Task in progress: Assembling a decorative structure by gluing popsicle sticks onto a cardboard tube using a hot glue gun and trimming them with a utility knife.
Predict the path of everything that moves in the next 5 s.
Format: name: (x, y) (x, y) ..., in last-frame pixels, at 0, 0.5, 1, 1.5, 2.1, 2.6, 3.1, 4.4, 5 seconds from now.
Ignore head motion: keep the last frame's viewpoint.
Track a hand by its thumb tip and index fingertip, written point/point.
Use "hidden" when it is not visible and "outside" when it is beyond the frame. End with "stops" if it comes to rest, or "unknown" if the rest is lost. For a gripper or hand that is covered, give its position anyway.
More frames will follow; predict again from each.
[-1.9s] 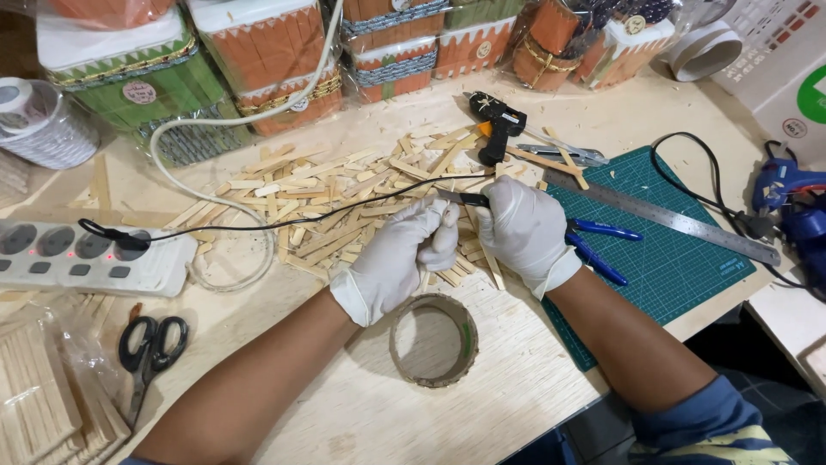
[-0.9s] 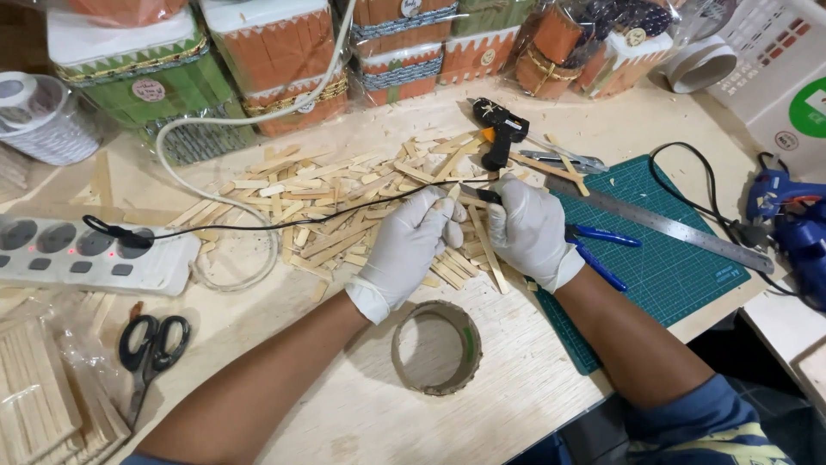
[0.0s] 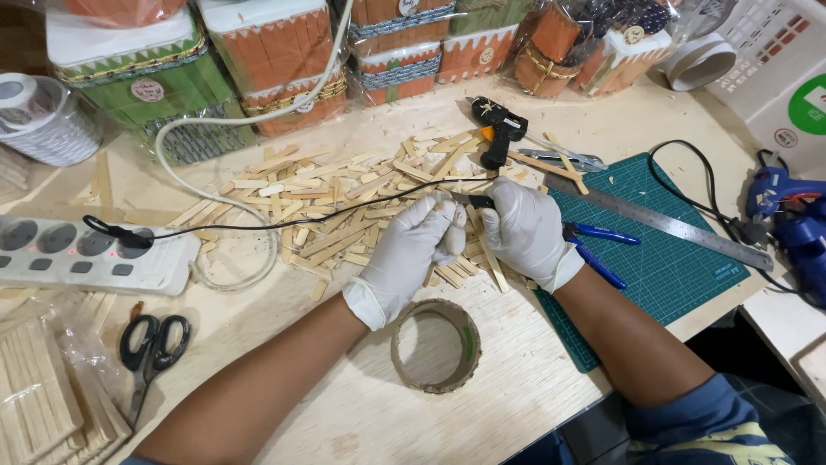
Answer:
black and yellow utility knife: (485, 201) (491, 190) (507, 175) (485, 203) (486, 206) (483, 207) (499, 181) (509, 194) (507, 173)
wooden popsicle stick: (452, 208) (453, 203) (453, 201) (449, 211) (458, 215) (455, 217) (460, 205) (443, 176) (457, 220)
left hand: (451, 201)/(464, 214) (452, 194)/(463, 218) (451, 201)/(464, 218) (452, 203)/(462, 213) (458, 206)/(468, 218) (458, 209)/(467, 217) (466, 210)/(469, 223) (421, 188)/(414, 176) (479, 213)/(481, 211)
right hand: (487, 205)/(490, 203) (491, 199)/(497, 191) (513, 185)/(501, 189) (491, 208)/(489, 216) (491, 215)/(494, 215) (489, 213)/(489, 214) (507, 180)/(515, 181) (485, 194)/(488, 198) (503, 178)/(486, 183)

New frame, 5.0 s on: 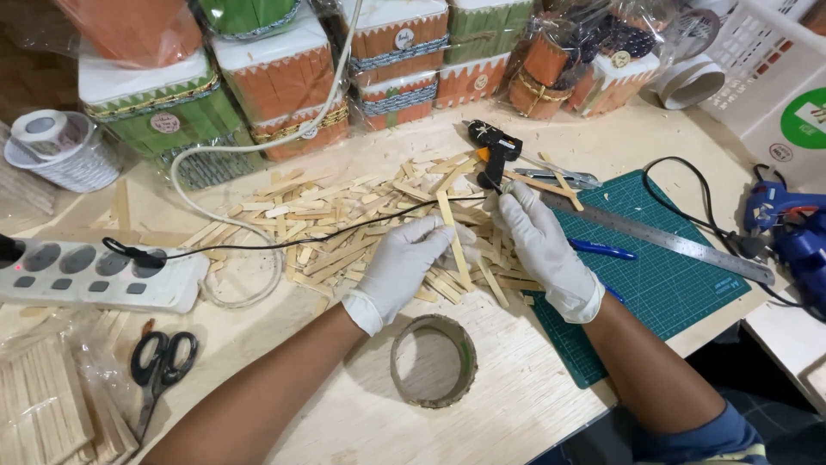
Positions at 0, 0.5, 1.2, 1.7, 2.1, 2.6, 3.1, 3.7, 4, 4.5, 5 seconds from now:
black and yellow utility knife: (501, 192) (479, 213) (480, 218) (483, 224) (481, 224) (484, 228) (490, 216) (495, 205) (479, 221) stops
wooden popsicle stick: (453, 238) (448, 242) (452, 226) (452, 235) (454, 233) (455, 234) (458, 221) (437, 224) (437, 238) (442, 230) (453, 233)
left hand: (474, 231)/(476, 229) (455, 233)/(469, 240) (451, 234)/(459, 237) (457, 228)/(465, 250) (457, 230)/(459, 252) (462, 231)/(455, 258) (459, 219)/(453, 249) (437, 211)/(455, 235) (445, 217)/(461, 234) (450, 220)/(465, 229) (453, 227)/(463, 245)
right hand: (498, 197)/(482, 202) (486, 221)/(478, 222) (489, 224)/(477, 222) (485, 232)/(480, 225) (488, 233)/(484, 231) (489, 236)/(489, 232) (490, 214)/(501, 216) (504, 212)/(503, 214) (483, 229)/(490, 228) stops

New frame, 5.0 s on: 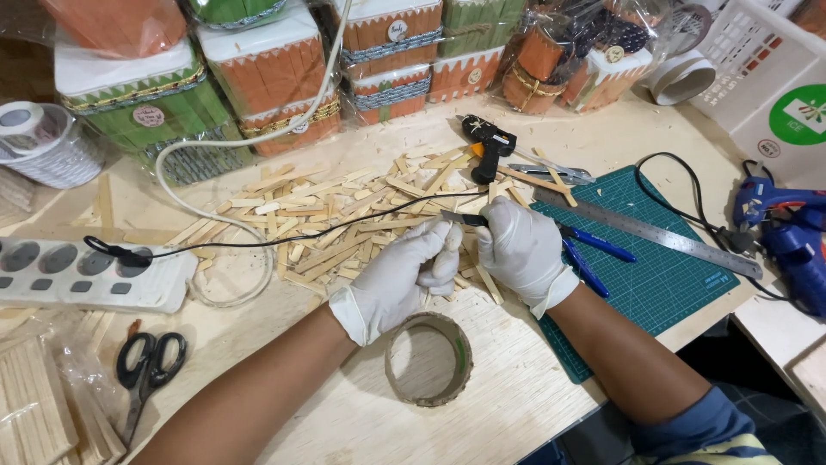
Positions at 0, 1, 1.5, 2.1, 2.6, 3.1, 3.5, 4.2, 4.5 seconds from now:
black and yellow utility knife: (479, 221) (475, 215) (479, 220) (514, 178) (491, 202) (477, 217) (480, 219) (506, 182) (497, 191)
wooden popsicle stick: (448, 230) (440, 218) (449, 228) (448, 220) (439, 234) (441, 236) (448, 237) (442, 217) (433, 220)
left hand: (448, 224)/(459, 242) (442, 218)/(457, 226) (451, 226)/(461, 243) (447, 224)/(461, 239) (437, 218)/(454, 230) (449, 219)/(459, 224) (449, 222)/(460, 230) (443, 220)/(456, 222) (430, 210)/(449, 212)
right hand: (480, 226)/(488, 225) (483, 223)/(483, 221) (483, 227)/(483, 221) (522, 187)/(517, 187) (502, 213)/(487, 212) (485, 227)/(480, 221) (486, 223)/(487, 223) (517, 191)/(513, 197) (509, 200)/(507, 210)

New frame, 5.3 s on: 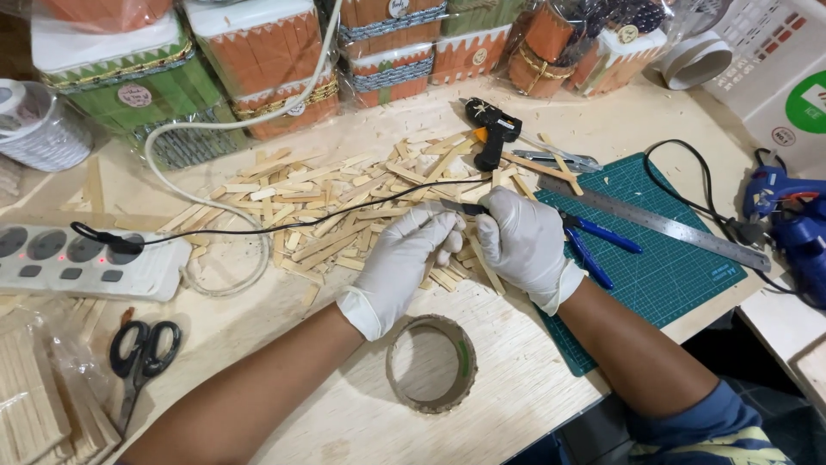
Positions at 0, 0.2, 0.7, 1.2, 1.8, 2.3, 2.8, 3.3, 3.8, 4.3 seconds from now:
black and yellow utility knife: (478, 209) (479, 210) (487, 202) (528, 155) (507, 201) (525, 173) (555, 131) (559, 160) (618, 131) (597, 159)
wooden popsicle stick: (447, 229) (449, 228) (455, 226) (451, 209) (452, 246) (455, 202) (430, 179) (432, 178) (431, 179) (438, 186)
left hand: (454, 211)/(462, 211) (454, 214)/(463, 214) (457, 214)/(469, 221) (449, 211)/(459, 218) (464, 228)/(473, 220) (450, 217)/(453, 209) (427, 202)/(433, 193) (420, 204)/(429, 198) (420, 205)/(428, 200) (441, 207)/(443, 198)
right hand: (484, 218)/(486, 218) (484, 219)/(487, 218) (490, 208)/(492, 204) (538, 167)/(532, 169) (472, 207)/(478, 205) (512, 188)/(506, 162) (558, 150)/(534, 147) (551, 169)/(530, 159) (621, 156)/(606, 130) (588, 147)/(601, 141)

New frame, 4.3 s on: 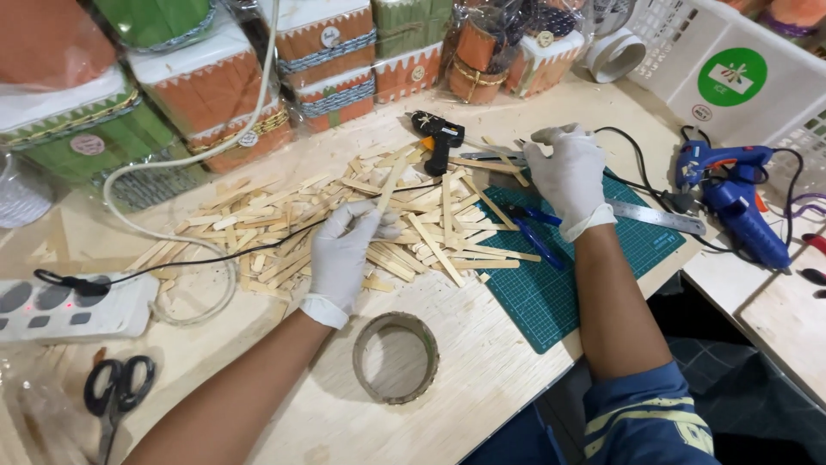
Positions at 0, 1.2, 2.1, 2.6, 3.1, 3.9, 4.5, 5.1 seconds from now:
black and yellow utility knife: (534, 152) (550, 170) stops
wooden popsicle stick: (386, 194) (427, 205) (430, 211) (429, 212) (425, 216) (432, 221) (432, 225) (439, 231)
blue-handled cutting pliers: (534, 229) (569, 203) (444, 252) (443, 251) (447, 252) (440, 264) (427, 269) (439, 272)
left hand: (391, 213)/(392, 204) (404, 225)/(408, 215) (406, 224)/(409, 216) (404, 226)/(409, 217) (376, 194)/(409, 209) (407, 225)/(407, 216) (411, 237)/(411, 219) (413, 247)/(419, 231)
right hand: (526, 143)/(538, 137) (570, 218)/(575, 195) (476, 265)/(465, 245) (465, 265)/(458, 255) (470, 266)/(467, 266) (463, 275)/(454, 263) (459, 277)/(449, 279) (466, 287)/(451, 286)

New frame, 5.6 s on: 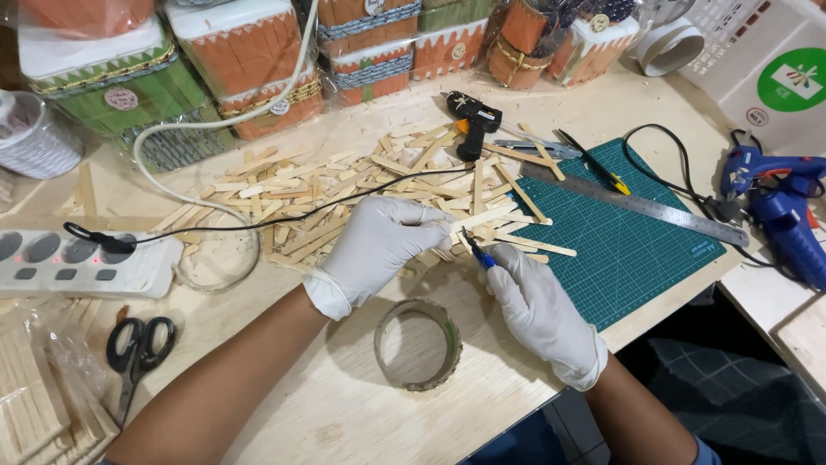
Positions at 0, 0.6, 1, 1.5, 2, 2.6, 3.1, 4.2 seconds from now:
wooden popsicle stick: (474, 220) (474, 219) (475, 219) (480, 226) (484, 227) (455, 188) (431, 211) (464, 198)
blue-handled cutting pliers: (484, 258) (484, 258) (485, 258) (490, 265) (495, 267) (491, 267) (493, 227) (491, 245)
left hand: (447, 235)/(452, 217) (449, 236)/(452, 216) (448, 236)/(452, 218) (452, 241)/(455, 220) (454, 242)/(462, 224) (431, 197)/(432, 193) (437, 210)/(421, 168) (441, 214)/(444, 215)
right hand: (496, 269)/(482, 272) (493, 266)/(479, 270) (493, 266)/(481, 270) (487, 265)/(484, 278) (488, 264)/(487, 273) (470, 267)/(473, 246) (457, 249)/(466, 231) (467, 247)/(475, 237)

